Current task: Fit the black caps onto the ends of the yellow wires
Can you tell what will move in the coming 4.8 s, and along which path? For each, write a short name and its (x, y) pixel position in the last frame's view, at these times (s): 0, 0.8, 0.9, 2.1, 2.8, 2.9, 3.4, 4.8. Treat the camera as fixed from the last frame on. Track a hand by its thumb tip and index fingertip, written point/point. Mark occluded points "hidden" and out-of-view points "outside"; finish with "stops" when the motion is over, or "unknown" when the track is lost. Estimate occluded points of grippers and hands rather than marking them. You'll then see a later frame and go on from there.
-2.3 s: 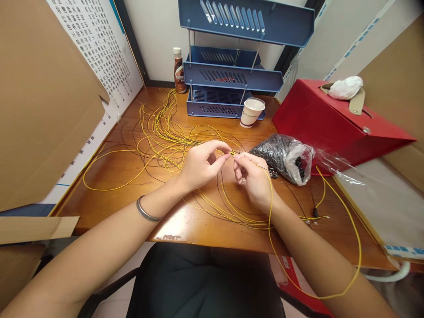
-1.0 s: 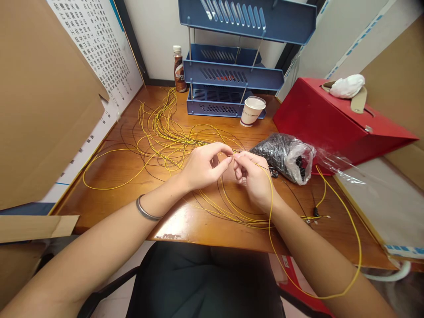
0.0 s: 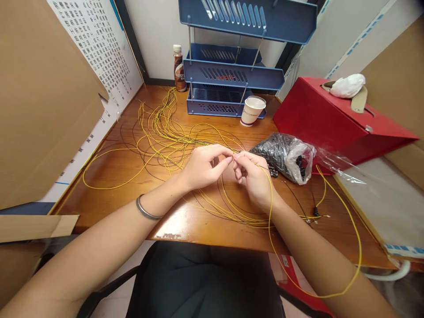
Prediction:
long thin yellow wire: (234, 155) (234, 155) (234, 155) (232, 154) (232, 154) (233, 154) (233, 155) (224, 146)
left hand: (230, 159)/(234, 159) (230, 159)/(233, 160) (230, 158)/(233, 159) (230, 158)/(232, 159) (227, 156)/(231, 156) (225, 161)/(234, 159) (230, 160)/(234, 161) (224, 140)/(222, 158)
right hand: (233, 154)/(235, 170) (233, 154)/(235, 169) (233, 154)/(235, 169) (229, 156)/(232, 173) (230, 157)/(231, 173) (229, 158)/(231, 174) (230, 157)/(232, 173) (224, 146)/(227, 161)

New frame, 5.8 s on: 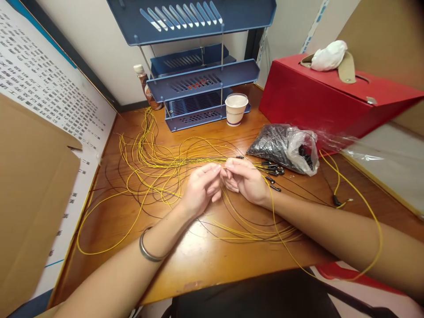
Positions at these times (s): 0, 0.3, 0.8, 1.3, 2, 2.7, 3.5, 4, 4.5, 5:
left hand: (222, 167)/(224, 177) (224, 168)/(227, 177) (215, 164)/(220, 163) (223, 169)/(228, 170) (225, 168)/(227, 169) (225, 171)/(230, 169) (221, 167)/(224, 165) (222, 167)/(224, 165) (222, 166)/(221, 169) (222, 167)/(218, 170)

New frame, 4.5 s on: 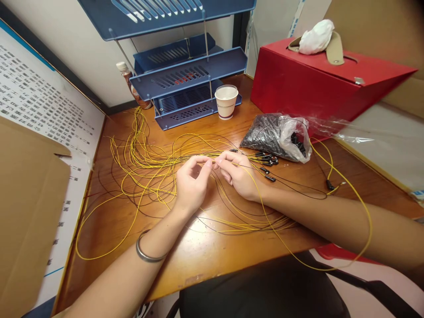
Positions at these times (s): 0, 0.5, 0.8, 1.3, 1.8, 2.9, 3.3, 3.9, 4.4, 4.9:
left hand: (214, 161)/(214, 163) (215, 161)/(211, 165) (215, 161)/(212, 165) (213, 160)/(213, 165) (211, 157)/(213, 165) (217, 159)/(214, 173) (221, 161)/(217, 173) (218, 164)/(218, 166) stops

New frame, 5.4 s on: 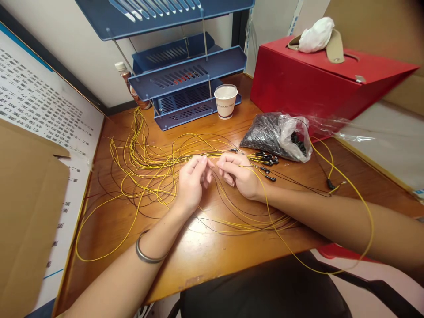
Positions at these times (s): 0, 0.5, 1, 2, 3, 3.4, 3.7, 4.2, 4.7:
left hand: (209, 156)/(212, 167) (213, 156)/(214, 171) (218, 160)/(216, 174) (214, 160)/(216, 167) (220, 166)/(218, 170) (217, 163)/(219, 166) (215, 161)/(218, 166) (218, 162)/(219, 162) (216, 161)/(219, 160)

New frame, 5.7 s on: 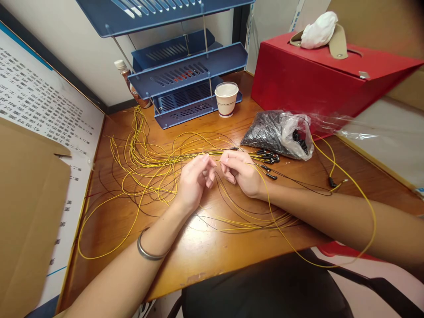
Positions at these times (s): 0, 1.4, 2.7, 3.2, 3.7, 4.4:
left hand: (211, 155)/(214, 167) (213, 157)/(214, 169) (215, 159)/(219, 163) (215, 160)/(219, 162) (216, 160)/(218, 160) (201, 151)/(204, 166)

